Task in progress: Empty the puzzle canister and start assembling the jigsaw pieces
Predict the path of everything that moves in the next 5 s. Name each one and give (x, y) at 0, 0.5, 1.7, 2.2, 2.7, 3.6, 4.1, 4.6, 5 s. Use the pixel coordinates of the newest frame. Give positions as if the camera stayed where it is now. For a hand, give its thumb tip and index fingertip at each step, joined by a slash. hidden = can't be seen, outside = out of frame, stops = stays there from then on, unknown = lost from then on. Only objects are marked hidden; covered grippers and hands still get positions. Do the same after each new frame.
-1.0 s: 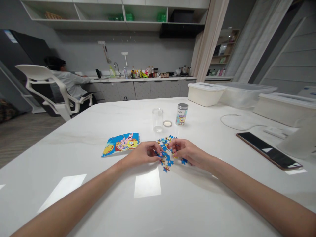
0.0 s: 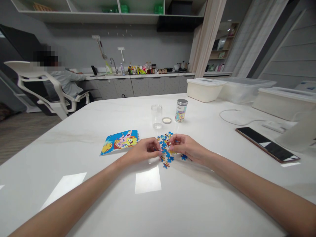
left hand: (163, 154)/(159, 151) (161, 152)/(160, 150) (161, 152)/(158, 151) (163, 150)/(163, 148) (160, 153)/(157, 148) (161, 150)/(158, 143) (161, 149)/(160, 143) (161, 149)/(163, 141) (162, 155)/(160, 142)
right hand: (168, 150)/(171, 144) (168, 147)/(172, 142) (169, 147)/(172, 140) (169, 147)/(171, 141) (169, 147)/(172, 140) (168, 145)/(171, 138) (168, 145)/(171, 139) (169, 146)/(171, 137) (170, 146)/(169, 141)

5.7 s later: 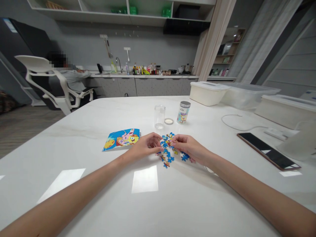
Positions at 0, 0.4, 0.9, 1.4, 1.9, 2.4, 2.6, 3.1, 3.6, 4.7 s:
pile of colorful jigsaw pieces: (168, 149) (168, 149) (168, 149) (168, 149) (171, 148) (175, 149) (175, 149) (173, 148) stops
yellow jigsaw piece: (171, 144) (171, 146) (172, 154) (179, 170) stops
left hand: (164, 151)/(162, 142) (160, 150)/(163, 142) (158, 152)/(162, 149) (158, 157)/(164, 154) (160, 148)/(165, 146) (161, 149)/(162, 149) (160, 148)/(161, 144) (153, 142)/(155, 139) (156, 144)/(157, 143) (148, 142)/(157, 138)
right hand: (170, 146)/(172, 144) (171, 146)/(170, 144) (172, 155)/(169, 154) (175, 163)/(172, 163) (179, 142)/(174, 140) (197, 139)/(189, 140) (196, 141)/(188, 142) (192, 142)/(186, 143) (190, 142)/(186, 143) (188, 144)/(185, 143)

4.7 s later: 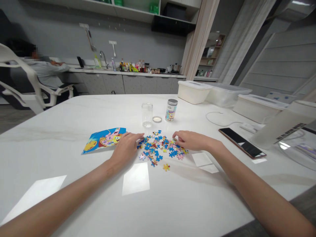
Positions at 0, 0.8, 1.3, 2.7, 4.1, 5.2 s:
left hand: (135, 141)/(145, 137) (146, 144)/(149, 141) (149, 148)/(151, 145) (148, 147)/(150, 143) stops
right hand: (176, 142)/(173, 140) (178, 140)/(172, 143) (172, 145)/(169, 144) (178, 141)/(172, 140) (174, 138)/(172, 137) (169, 140)/(170, 141)

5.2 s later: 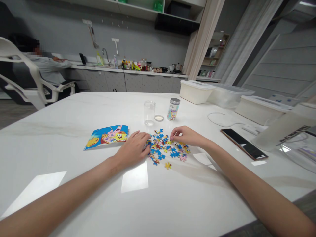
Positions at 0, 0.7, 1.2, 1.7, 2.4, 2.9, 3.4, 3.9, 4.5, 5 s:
left hand: (149, 145)/(152, 141) (150, 144)/(151, 143) (150, 144)/(150, 144) (154, 153)/(160, 150) (154, 154)/(158, 153) (154, 160)/(160, 153) (150, 150)/(151, 147) (142, 154)/(143, 153) (146, 163)/(149, 163) (139, 157)/(142, 159)
right hand: (171, 138)/(171, 140) (170, 140)/(169, 140) (175, 142)/(173, 142) (170, 150)/(160, 149) (169, 150)/(165, 153) (167, 141)/(163, 140) (166, 137)/(162, 135) (179, 159)/(181, 148) (177, 171)/(177, 153) (181, 168)/(178, 154)

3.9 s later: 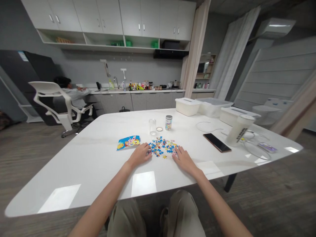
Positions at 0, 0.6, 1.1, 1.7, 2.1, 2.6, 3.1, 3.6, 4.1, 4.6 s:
yellow jigsaw piece: (164, 157) (164, 157) (164, 157) (164, 157) (164, 157) (160, 156) (158, 153) stops
left hand: (150, 152)/(150, 152) (152, 156)/(154, 157) (148, 154)/(150, 155) (150, 156)/(151, 157) (148, 154)/(151, 156) (148, 154)/(149, 155) (148, 157)/(151, 158) stops
right hand: (173, 155)/(175, 148) (172, 161)/(172, 151) (174, 159)/(173, 151) (174, 161)/(171, 158) (170, 161)/(168, 162) (166, 158)/(162, 158) (165, 156)/(164, 155) (160, 145)/(159, 144) stops

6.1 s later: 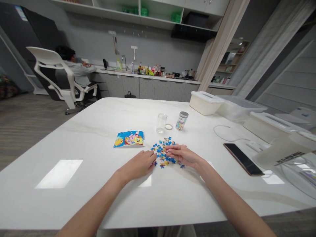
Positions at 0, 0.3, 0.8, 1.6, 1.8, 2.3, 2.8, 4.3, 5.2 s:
right hand: (168, 151)/(167, 149) (168, 152)/(168, 152) (170, 158)/(170, 150) (168, 151)/(169, 147) (168, 151)/(167, 148) (168, 154)/(167, 150) (168, 152)/(171, 151) (168, 156)/(167, 151) (168, 157)/(167, 153)

